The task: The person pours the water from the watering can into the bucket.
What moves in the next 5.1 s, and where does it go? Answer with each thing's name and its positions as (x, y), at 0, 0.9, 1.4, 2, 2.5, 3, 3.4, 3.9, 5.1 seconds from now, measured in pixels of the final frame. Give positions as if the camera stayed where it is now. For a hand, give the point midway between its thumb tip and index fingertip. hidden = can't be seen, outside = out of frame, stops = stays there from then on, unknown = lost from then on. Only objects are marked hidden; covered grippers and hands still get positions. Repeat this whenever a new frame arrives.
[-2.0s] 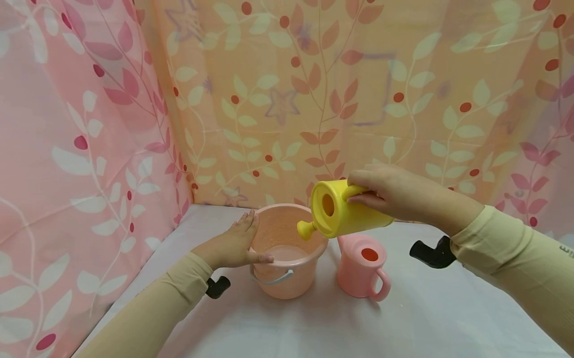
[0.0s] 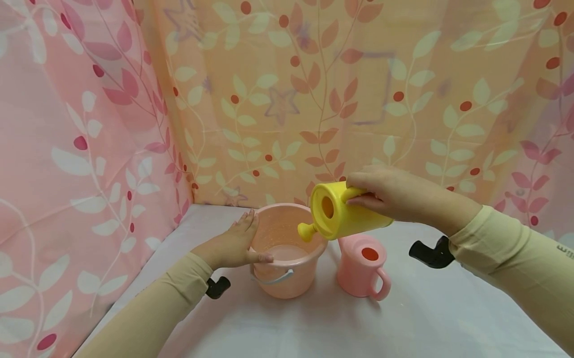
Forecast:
yellow watering can: (350, 212) (351, 212) (355, 210) (366, 216) (371, 219) (380, 217) (395, 215) (417, 221) (429, 251)
right hand: (351, 207) (353, 208) (361, 203) (378, 205) (387, 207) (401, 201) (423, 202) (450, 213) (459, 250)

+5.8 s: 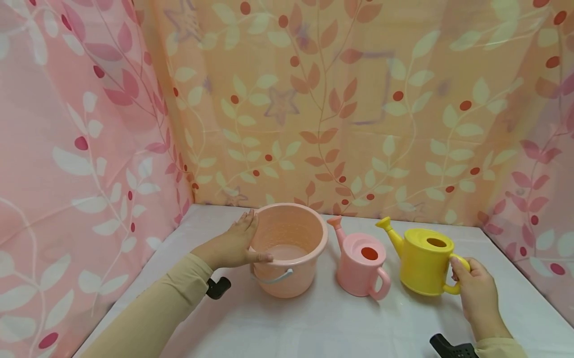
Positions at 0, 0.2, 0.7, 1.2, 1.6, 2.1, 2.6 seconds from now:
right hand: (454, 263) (452, 264) (451, 266) (450, 271) (451, 277) (452, 283) unknown

